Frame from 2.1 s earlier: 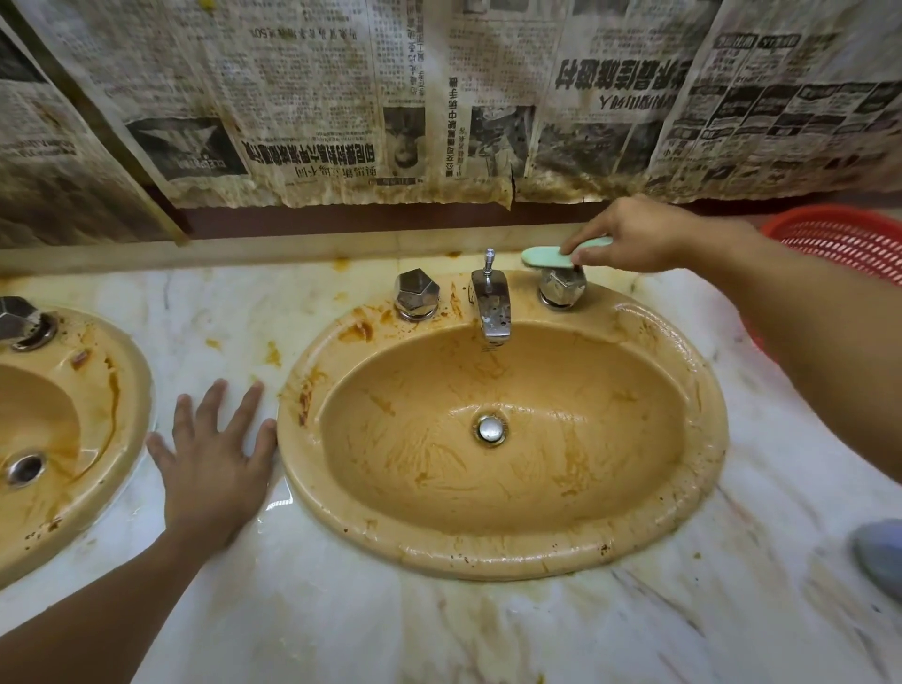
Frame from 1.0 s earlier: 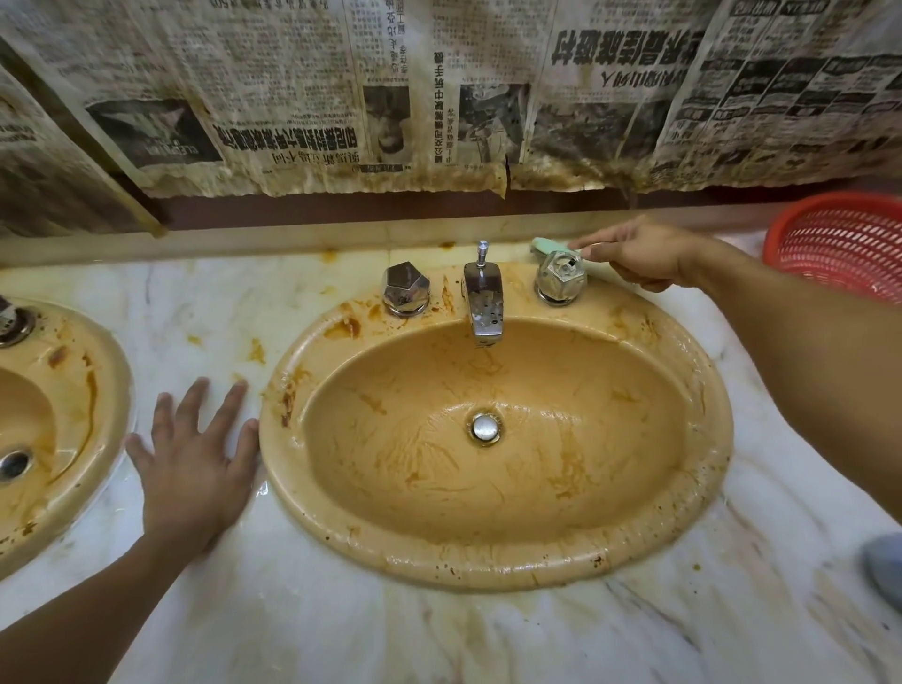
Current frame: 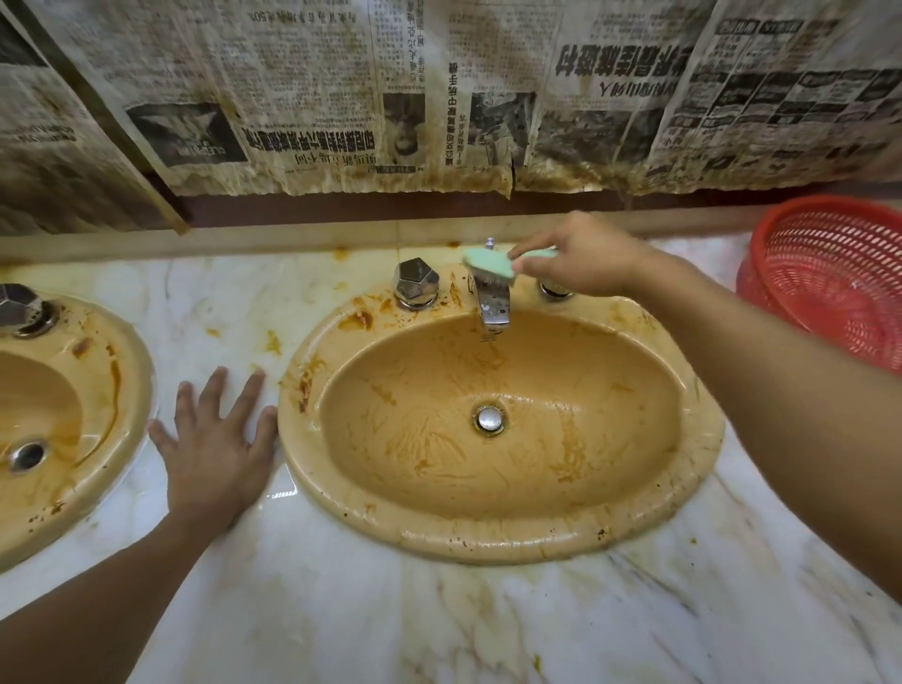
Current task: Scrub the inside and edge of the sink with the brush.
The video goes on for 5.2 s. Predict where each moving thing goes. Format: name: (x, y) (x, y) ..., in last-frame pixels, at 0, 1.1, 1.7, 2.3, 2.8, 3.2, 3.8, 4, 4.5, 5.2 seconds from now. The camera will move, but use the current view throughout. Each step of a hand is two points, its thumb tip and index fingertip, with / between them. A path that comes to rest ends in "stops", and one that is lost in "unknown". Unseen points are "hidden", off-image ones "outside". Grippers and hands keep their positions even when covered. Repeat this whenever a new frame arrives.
mint green scrub brush: (506, 265) (497, 289) (502, 282) (522, 320) (515, 328) (511, 282) (514, 283) (518, 300) (536, 318) (479, 304)
right hand: (517, 257)/(507, 253) (521, 274)/(502, 277) (513, 276)/(497, 265) (540, 322)/(520, 303) (526, 345)/(518, 307) (530, 278)/(517, 271) (531, 281)/(516, 272) (533, 300)/(515, 286) (553, 331)/(545, 307) (512, 323)/(502, 307)

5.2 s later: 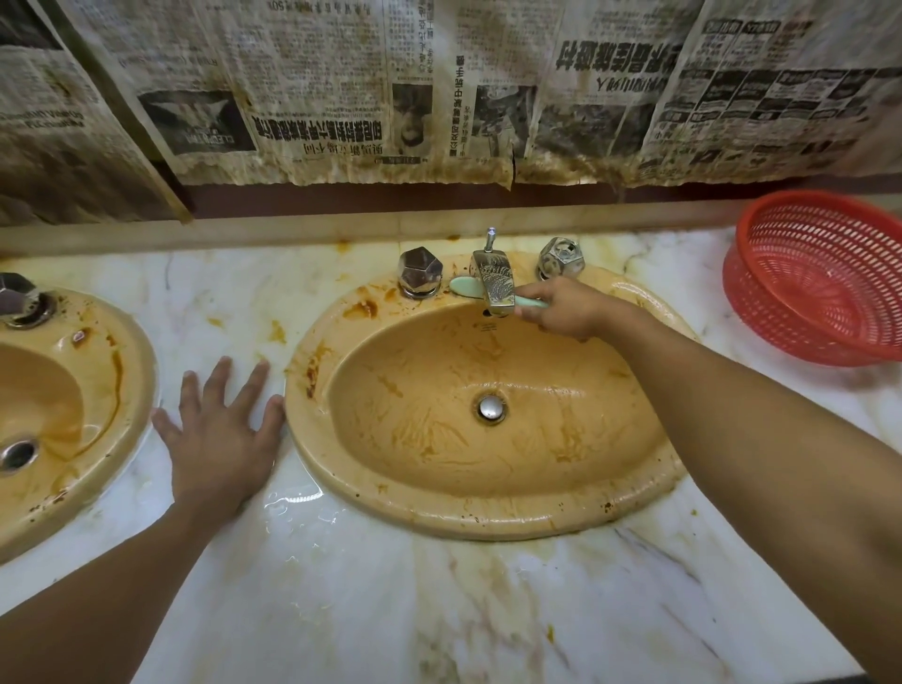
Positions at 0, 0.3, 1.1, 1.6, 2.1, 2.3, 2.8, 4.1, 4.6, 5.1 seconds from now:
mint green scrub brush: (482, 290) (528, 291) (530, 291) (538, 291) (481, 289) (536, 305) (433, 361) (464, 274) (465, 284) (465, 282)
left hand: (271, 398)/(254, 366) (272, 397)/(254, 364) (272, 397)/(257, 365) (273, 396)/(258, 364) (273, 395)/(258, 364) (269, 393)/(257, 370) (466, 370)/(468, 398) (461, 286)/(456, 278) (464, 300)/(455, 287) (459, 292)/(456, 287)
right hand: (515, 308)/(504, 294) (546, 301)/(535, 281) (546, 290)/(535, 276) (557, 293)/(546, 278) (515, 297)/(507, 280) (544, 314)/(539, 297) (458, 398)/(446, 371) (727, 438)/(732, 404) stops

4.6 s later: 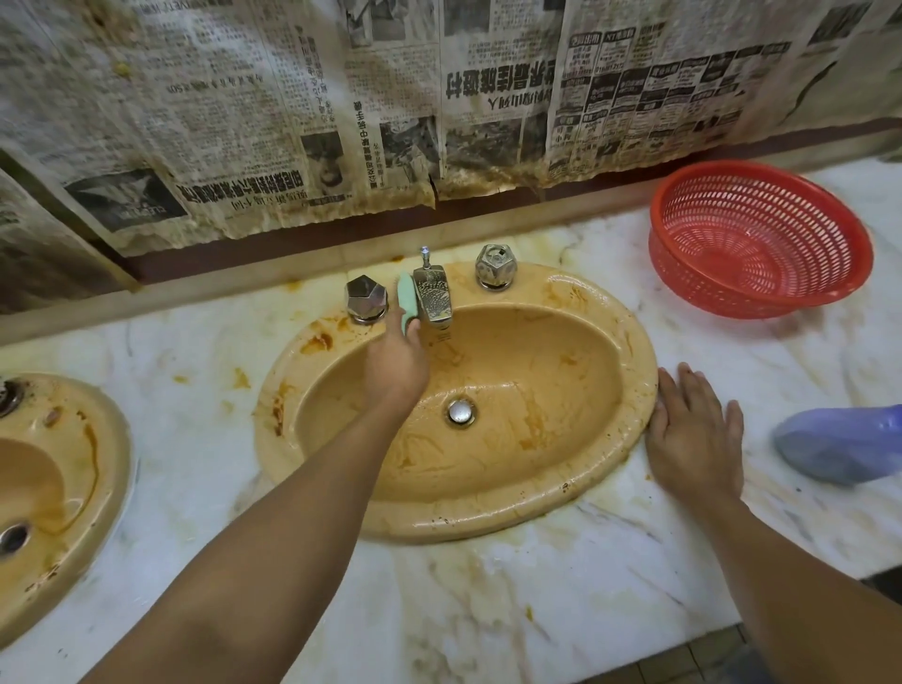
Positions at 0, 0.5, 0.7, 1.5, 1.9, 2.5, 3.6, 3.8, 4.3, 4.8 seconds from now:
mint green scrub brush: (407, 303) (407, 302) (404, 294) (404, 302) (402, 299) (401, 292) (398, 304) (400, 276) stops
left hand: (407, 319)/(399, 307) (402, 312)/(401, 307) (398, 303)/(395, 296) (399, 312)/(398, 306) (396, 313)/(389, 308) (401, 302)/(391, 289) (396, 316)/(391, 302) (400, 287)/(395, 280) (402, 297)/(408, 295) (394, 291)/(393, 281)

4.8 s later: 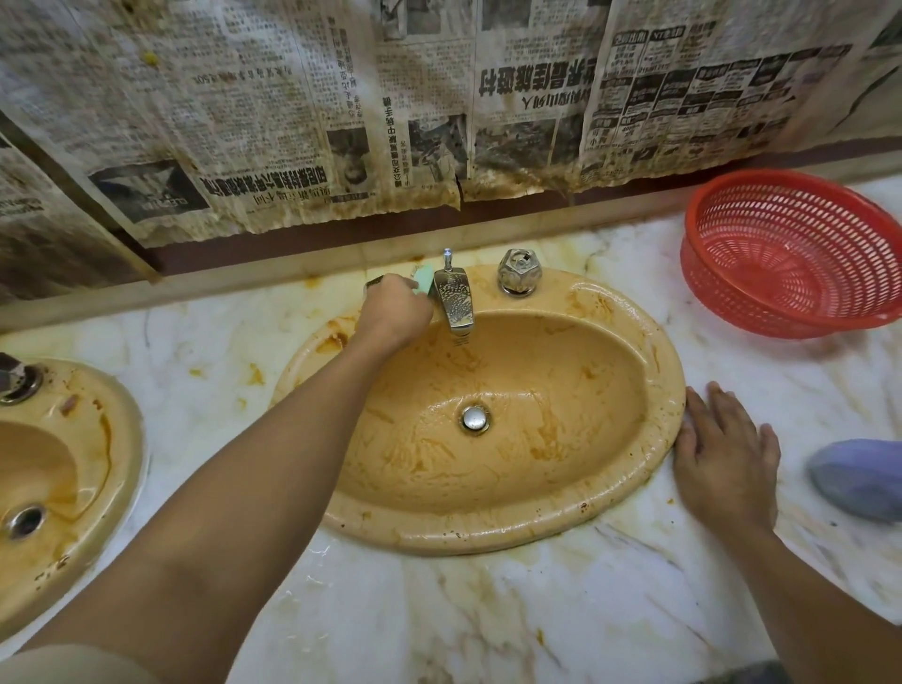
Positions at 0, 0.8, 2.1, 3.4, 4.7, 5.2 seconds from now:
mint green scrub brush: (420, 283) (417, 302) (397, 271) (348, 317) (375, 347) (384, 332)
left hand: (415, 293)/(413, 283) (412, 309)/(404, 295) (385, 262)/(387, 265) (328, 315)/(339, 330) (359, 360)/(366, 369) (362, 342)/(359, 334)

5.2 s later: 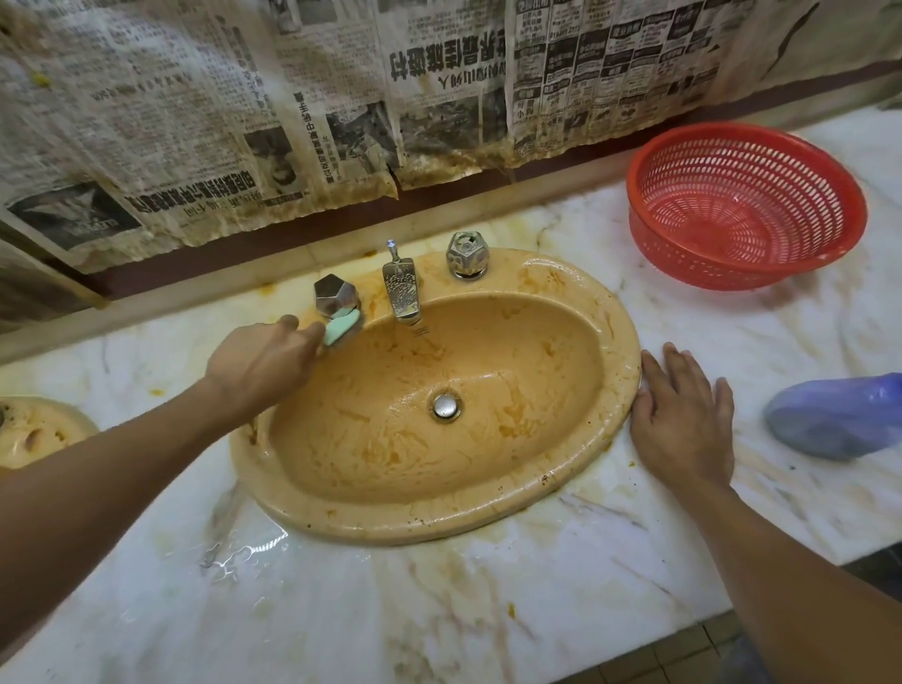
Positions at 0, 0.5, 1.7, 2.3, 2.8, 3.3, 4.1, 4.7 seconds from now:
mint green scrub brush: (334, 330) (331, 334) (293, 361) (304, 323) (305, 331) (290, 317) (334, 337) (285, 386)
left hand: (311, 342)/(310, 335) (306, 350)/(306, 343) (293, 429)/(286, 381) (204, 453)/(195, 409) (205, 452)/(195, 410) (206, 452)/(196, 411) (206, 451)/(198, 412) (199, 453)/(196, 417)
right hand: (652, 389)/(656, 355) (651, 389)/(655, 355) (291, 370)/(297, 375) (305, 337)/(311, 314) (306, 327)/(316, 323) (295, 317)/(309, 327) (341, 341)/(343, 318) (288, 380)/(290, 365)

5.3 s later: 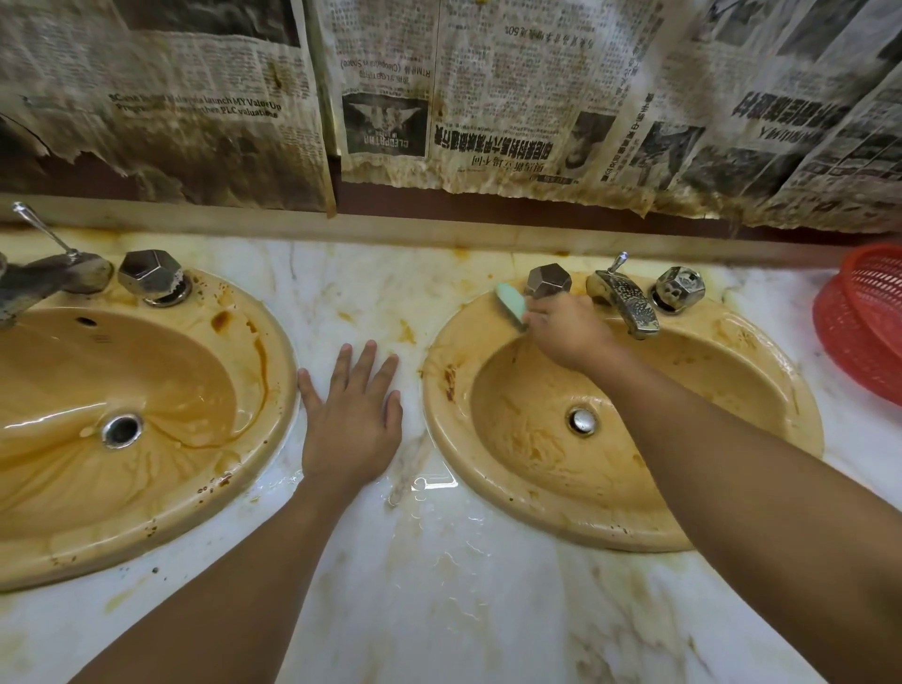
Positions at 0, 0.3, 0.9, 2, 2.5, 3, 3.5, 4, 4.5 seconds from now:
mint green scrub brush: (519, 307) (502, 329) (456, 356) (440, 387) (503, 495) (576, 538) (560, 530) (457, 385) (613, 503)
left hand: (391, 389)/(388, 354) (390, 390)/(389, 353) (389, 398)/(385, 367) (365, 416)/(373, 381) (393, 473)/(388, 419) (397, 480)/(391, 428) (398, 484)/(390, 432) (395, 480)/(389, 430) (393, 489)/(392, 454)
right hand: (535, 312)/(527, 309) (517, 329)/(506, 327) (472, 363)/(467, 353) (459, 385)/(449, 372) (516, 493)/(493, 464) (599, 545)/(568, 509) (584, 542)/(559, 505) (471, 394)/(470, 398) (638, 518)/(613, 505)

